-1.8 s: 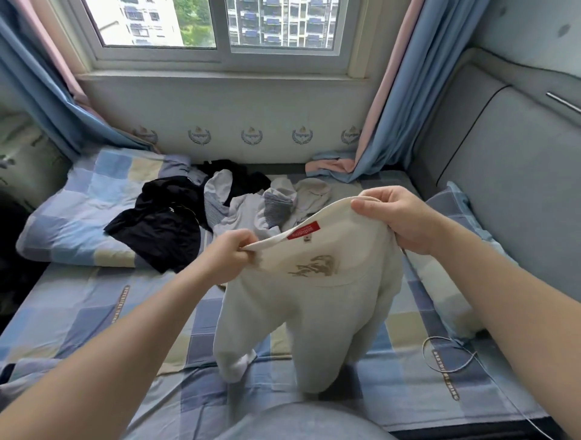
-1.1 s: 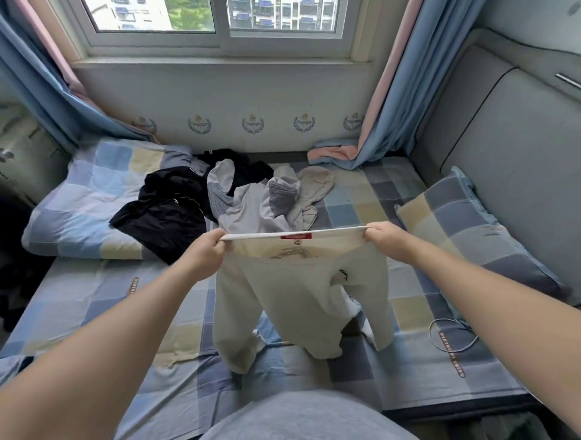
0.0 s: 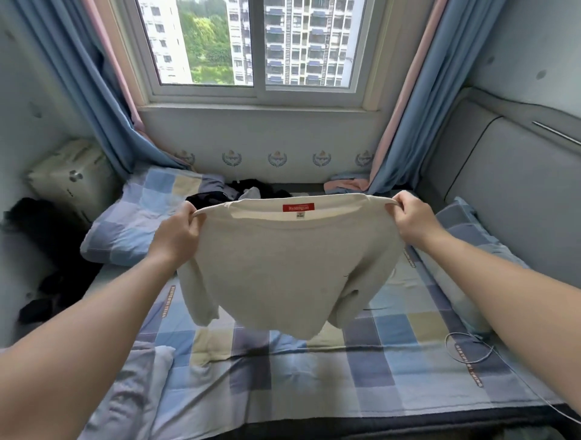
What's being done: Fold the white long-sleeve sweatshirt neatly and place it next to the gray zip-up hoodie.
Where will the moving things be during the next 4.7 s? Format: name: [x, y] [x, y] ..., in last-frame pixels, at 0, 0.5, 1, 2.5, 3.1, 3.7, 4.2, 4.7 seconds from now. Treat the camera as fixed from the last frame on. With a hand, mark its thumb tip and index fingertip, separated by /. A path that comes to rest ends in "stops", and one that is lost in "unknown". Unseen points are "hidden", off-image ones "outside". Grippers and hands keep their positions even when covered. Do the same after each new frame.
white long-sleeve sweatshirt: [289, 268] [358, 361] [350, 355] [291, 317] [287, 321] [289, 326] [287, 333] [281, 330]
left hand: [201, 213]/[195, 221] [214, 238]/[207, 251] [242, 226]/[236, 234] [291, 289]/[285, 278] [320, 340]/[314, 324] [306, 427]/[313, 394] [257, 427]/[261, 408] [266, 415]/[256, 407]
right hand: [388, 201]/[392, 212] [495, 223]/[500, 241] [431, 212]/[435, 226] [306, 288]/[307, 275] [330, 329]/[331, 313] [350, 408]/[345, 384] [347, 396]/[347, 389] [318, 398]/[317, 382]

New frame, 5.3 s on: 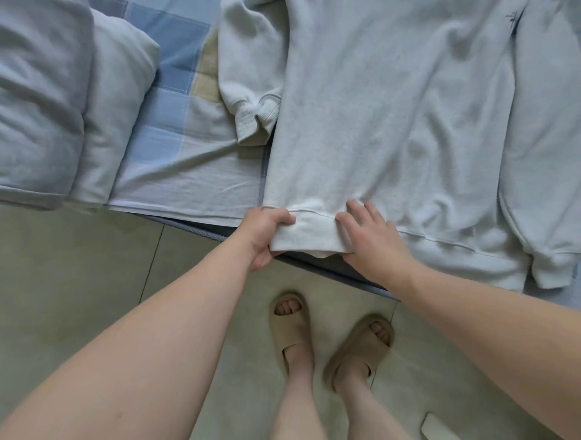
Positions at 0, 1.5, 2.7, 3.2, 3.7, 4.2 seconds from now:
white long-sleeve sweatshirt: [399, 91] [396, 100] [513, 68] outside outside [534, 46]
left hand: [294, 223]/[295, 216] [430, 258]/[433, 236] outside outside outside outside
right hand: [345, 255]/[340, 220] [485, 263]/[480, 233] outside outside outside outside

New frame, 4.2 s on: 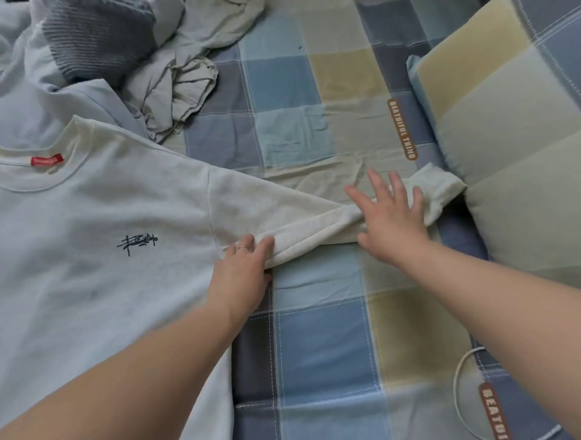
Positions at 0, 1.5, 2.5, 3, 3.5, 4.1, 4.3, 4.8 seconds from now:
white long-sleeve sweatshirt: [77, 299] [175, 303] [61, 360] outside outside outside outside outside
left hand: [265, 277]/[268, 242] [368, 344]/[391, 309] [31, 316]/[31, 277] outside outside outside outside outside
right hand: [364, 228]/[348, 181] [461, 305]/[456, 301] [108, 274]/[122, 229] outside outside outside outside outside

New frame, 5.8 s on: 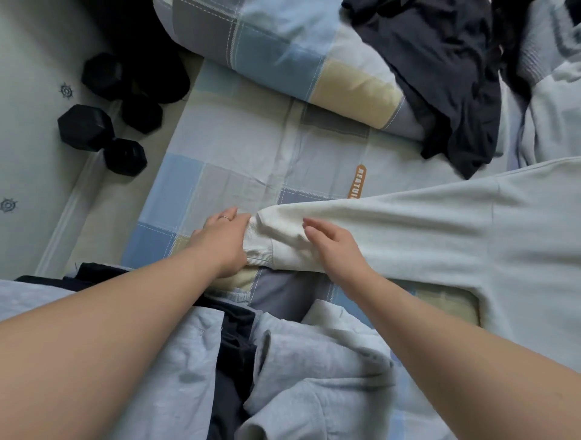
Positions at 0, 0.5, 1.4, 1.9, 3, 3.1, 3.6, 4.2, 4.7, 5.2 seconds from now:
white long-sleeve sweatshirt: [531, 272] outside outside outside outside outside outside outside [564, 313] [506, 289]
left hand: [241, 251]/[248, 211] [409, 267]/[401, 242] outside outside outside outside outside [453, 235]/[469, 237] [292, 211]/[308, 202] [270, 240]/[257, 227]
right hand: [306, 231]/[301, 221] [511, 304]/[496, 287] outside outside outside outside outside [505, 276]/[483, 238] [348, 250]/[332, 217] [298, 258]/[282, 235]

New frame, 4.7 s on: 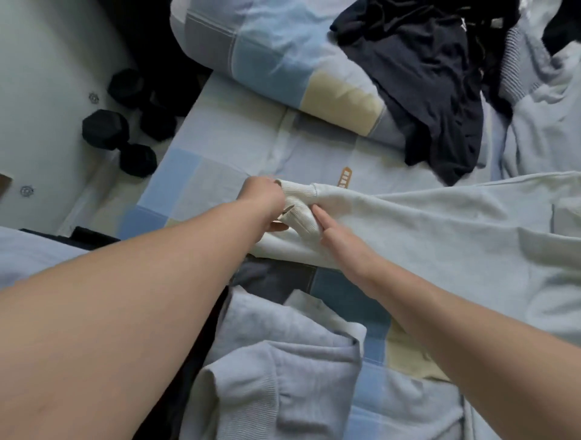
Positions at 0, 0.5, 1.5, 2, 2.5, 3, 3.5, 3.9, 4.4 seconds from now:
white long-sleeve sweatshirt: [508, 277] [474, 261] [479, 285] [525, 311] [524, 302] [516, 305] [526, 293] [527, 290] [520, 293]
left hand: [274, 196]/[290, 189] [255, 226]/[245, 216] [296, 189]/[276, 193] [431, 219]/[421, 199] [449, 178]/[436, 186] [517, 224]/[513, 194] [505, 226]/[497, 199] [501, 228]/[491, 201] [496, 228]/[489, 202]
right hand: [324, 234]/[313, 205] [276, 240]/[267, 223] [390, 195]/[389, 200] [510, 225]/[510, 207] [535, 173]/[536, 186] outside/[573, 175] outside outside [571, 181]/[577, 160]

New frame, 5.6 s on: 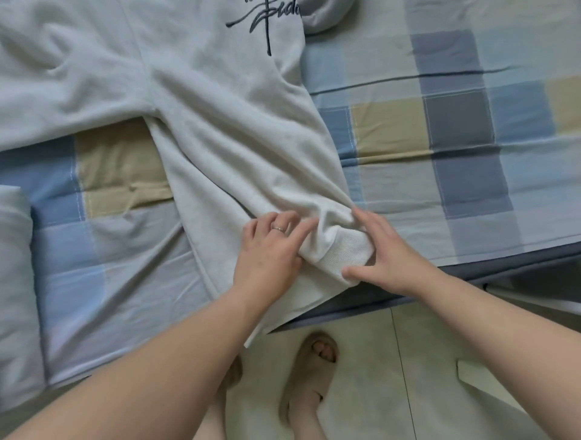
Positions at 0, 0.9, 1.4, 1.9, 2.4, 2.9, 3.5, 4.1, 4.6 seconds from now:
white long-sleeve sweatshirt: [227, 118] [231, 143] [230, 141] [236, 141] [232, 153] [237, 156] [184, 118] [38, 47] outside
left hand: [293, 261]/[309, 224] [262, 275]/[273, 285] [236, 298]/[205, 297] [237, 308]/[229, 302] [204, 326]/[175, 321] [255, 317]/[240, 273] [126, 255]/[130, 222] outside outside
right hand: [343, 270]/[352, 205] [313, 340]/[317, 341] [297, 311]/[300, 293] [302, 270]/[328, 260] [335, 286]/[345, 268] [289, 314]/[280, 270] [232, 244]/[209, 194] outside outside

